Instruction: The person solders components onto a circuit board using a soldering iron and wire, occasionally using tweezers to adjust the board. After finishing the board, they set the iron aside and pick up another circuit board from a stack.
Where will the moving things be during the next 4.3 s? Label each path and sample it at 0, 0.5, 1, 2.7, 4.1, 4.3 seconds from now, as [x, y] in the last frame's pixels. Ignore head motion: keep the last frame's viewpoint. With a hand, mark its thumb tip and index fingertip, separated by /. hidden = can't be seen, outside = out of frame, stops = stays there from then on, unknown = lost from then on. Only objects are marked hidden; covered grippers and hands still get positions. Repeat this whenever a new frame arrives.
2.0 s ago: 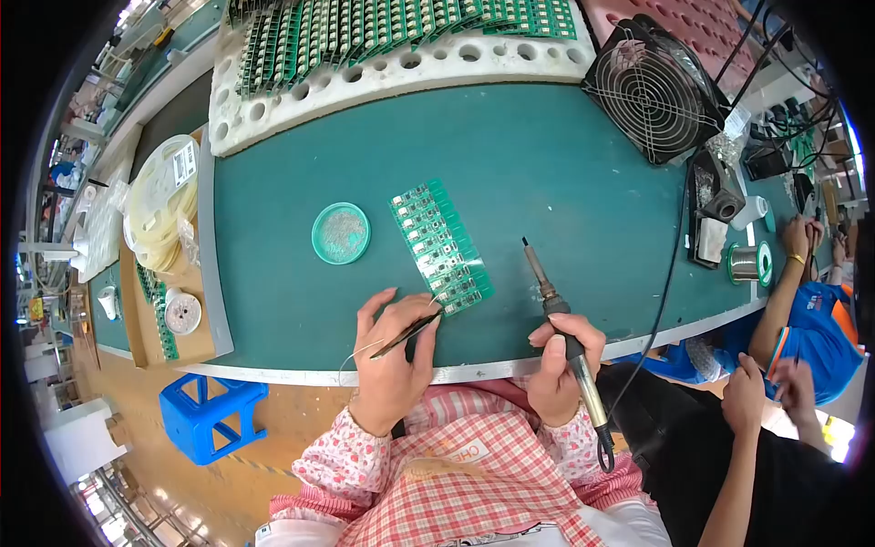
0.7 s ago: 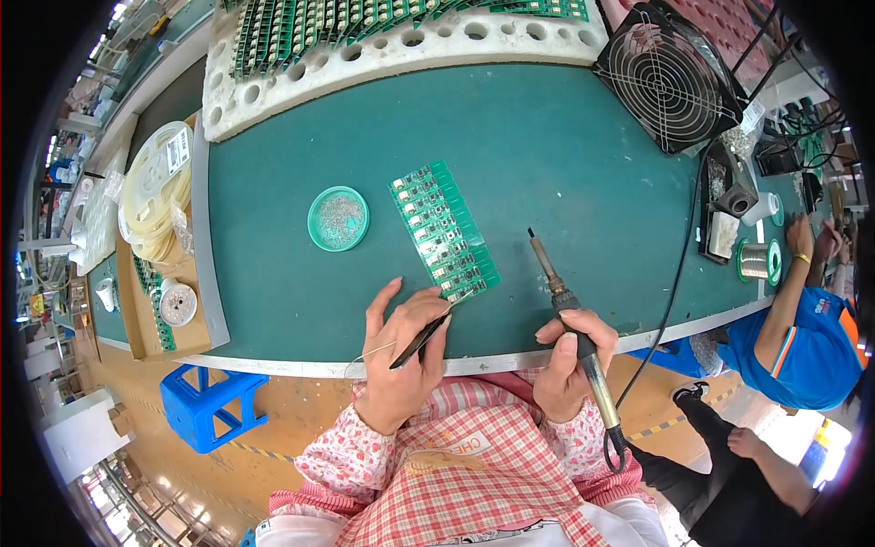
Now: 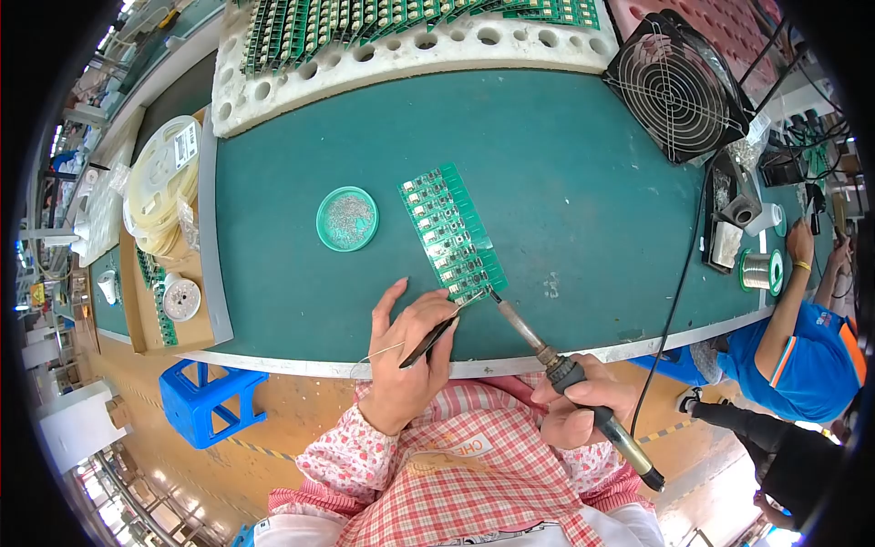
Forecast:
soldering iron: [563, 372] [559, 374] [548, 368] [528, 373] [750, 249] [705, 289]
metal tweezers: [429, 341] [430, 340] [431, 341] hidden [363, 314] [360, 302]
right hand: [569, 424]/[566, 389] [560, 426]/[568, 383] [541, 388]/[541, 371] [514, 383]/[514, 374] [744, 241]/[759, 231] [688, 277]/[711, 266]

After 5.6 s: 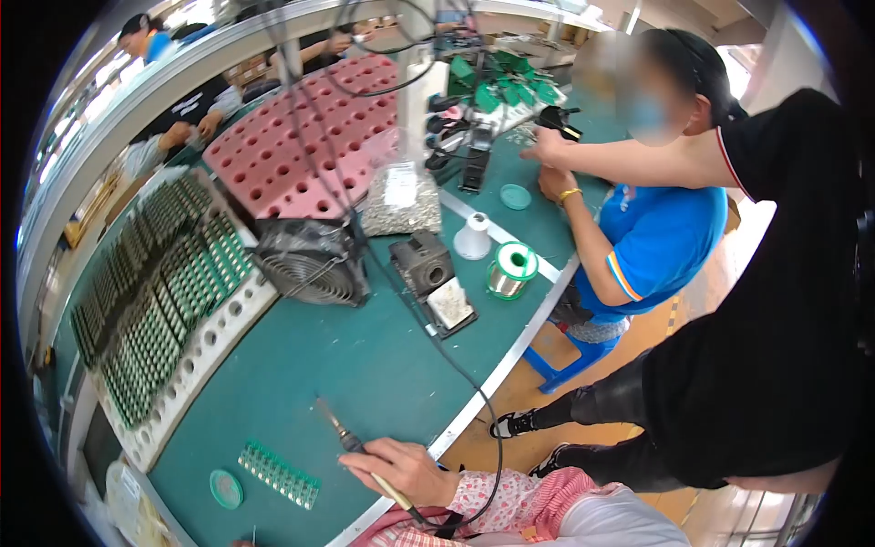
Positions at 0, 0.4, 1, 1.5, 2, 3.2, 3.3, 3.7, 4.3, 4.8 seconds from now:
soldering iron: [362, 457] [364, 455] [348, 472] [335, 491] [319, 503] [330, 497] [331, 494] [326, 489] [308, 475] [309, 465]
left hand: outside/[241, 543] outside [250, 541]/outside [249, 541]/outside outside [248, 543]/outside [248, 543]/outside outside [287, 538]/[292, 545] [295, 538]/outside
right hand: [362, 469]/[347, 455] [363, 462]/[352, 454] [353, 483]/[343, 473] [335, 498]/[324, 488] [323, 512]/[314, 499] [327, 503]/[323, 493] [329, 501]/[325, 491] [330, 497]/[312, 492] [313, 516]/[289, 473] [320, 504]/[291, 462]

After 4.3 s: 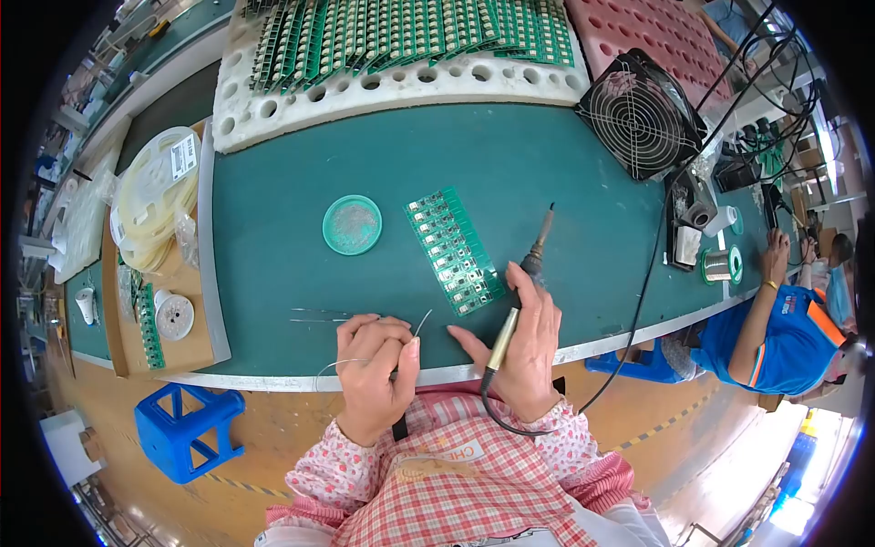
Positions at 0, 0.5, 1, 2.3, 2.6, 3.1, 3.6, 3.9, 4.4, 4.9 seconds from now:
soldering iron: [524, 280] [529, 272] [576, 348] [613, 364] [673, 364] [581, 375] [561, 371] [560, 365] [554, 366] [551, 366]
strand of solder wire: [354, 361] [369, 364] [393, 356] [421, 342] [431, 342] [418, 344] stops
left hand: [413, 338]/[407, 350] [423, 343]/[412, 358] [451, 347]/[433, 363] [482, 333]/[472, 350] [477, 332]/[467, 349] [481, 331]/[471, 347] stops
right hand: [459, 328]/[513, 265] [476, 319]/[526, 255] [551, 347]/[564, 339] [605, 356]/[616, 348] [654, 346]/[671, 333] [566, 370]/[579, 357] [549, 370]/[565, 358] [545, 367]/[560, 357] [537, 368]/[551, 358] [534, 366]/[548, 357]

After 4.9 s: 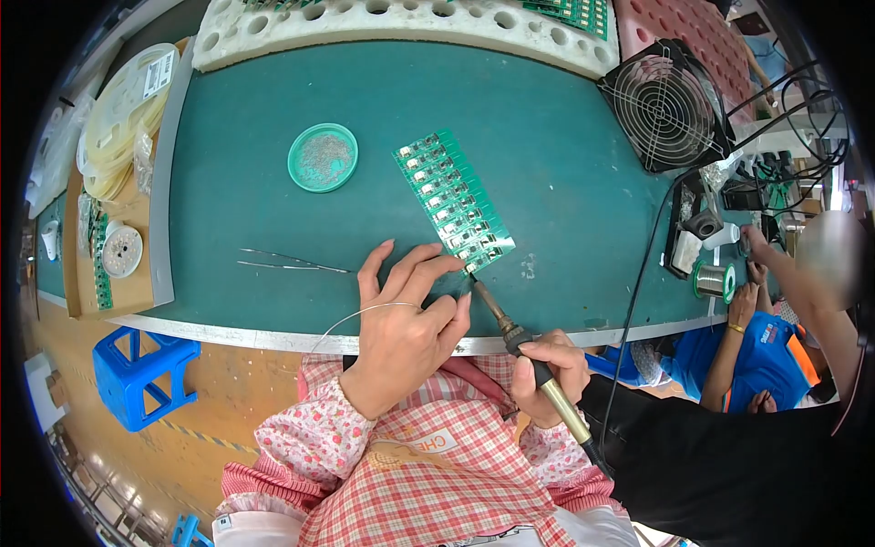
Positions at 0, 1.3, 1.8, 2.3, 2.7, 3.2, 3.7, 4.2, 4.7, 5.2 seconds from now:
soldering iron: [530, 356] [526, 365] [527, 361] [553, 366] [585, 346] [576, 330] [579, 313] [575, 335] [573, 312] [565, 298]
left hand: [459, 302]/[435, 322] [461, 302]/[437, 323] [462, 301]/[439, 321] [462, 303]/[440, 321] [465, 305]/[442, 320] [455, 294]/[435, 308] [457, 293]/[438, 307] [463, 294]/[443, 310] stops
right hand: [510, 352]/[529, 346] [508, 364]/[522, 354] [508, 358]/[527, 349] [534, 362]/[554, 355] [568, 341]/[584, 333] [566, 324]/[576, 317] [557, 305]/[571, 299] [555, 331]/[570, 321] [549, 298]/[564, 294] [535, 281]/[553, 280]

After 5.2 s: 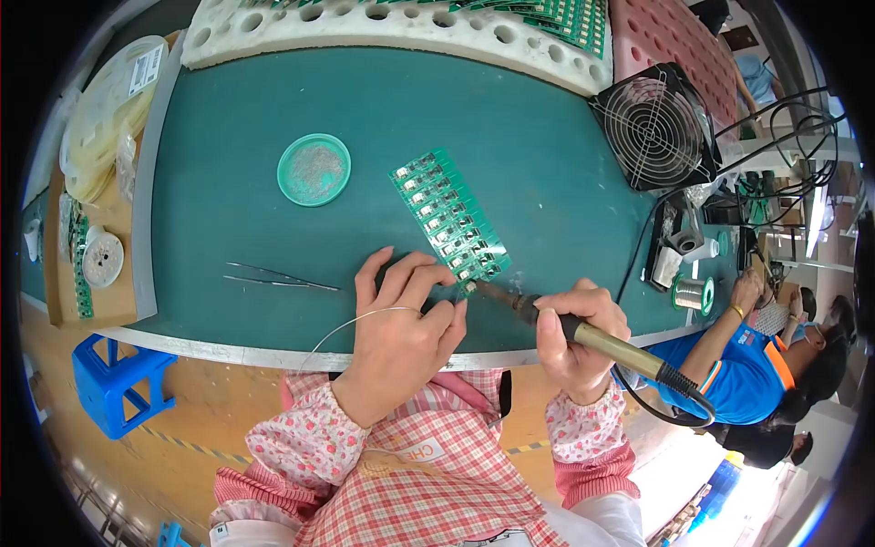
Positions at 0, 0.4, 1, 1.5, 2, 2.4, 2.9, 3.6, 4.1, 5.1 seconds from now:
soldering iron: [558, 321] [581, 326] [561, 353] [566, 340] [555, 338] [569, 349] [583, 333] [567, 318] [564, 316] [566, 327]
right hand: [529, 304]/[546, 304] [567, 320]/[578, 309] [541, 350]/[563, 339] [546, 337]/[568, 327] [527, 334]/[554, 325] [562, 344]/[573, 335] [564, 320]/[575, 315] [539, 301]/[548, 299] [536, 299]/[546, 297] [548, 317]/[555, 308]

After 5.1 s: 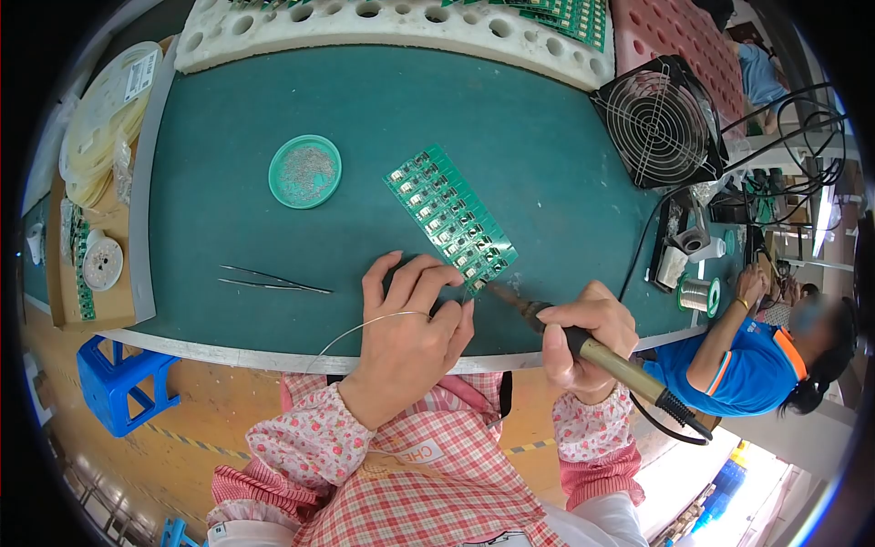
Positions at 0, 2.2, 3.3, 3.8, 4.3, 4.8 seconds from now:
soldering iron: [563, 332] [566, 339] [530, 351] [524, 374] [590, 340] [567, 330]
strand of solder wire: hidden hidden [386, 373] [408, 382] [373, 308] [374, 318]
right hand: [543, 323]/[552, 312] [540, 329]/[549, 325] [504, 366]/[505, 355] [501, 379]/[495, 374] [564, 331]/[584, 320] [530, 312]/[554, 305]

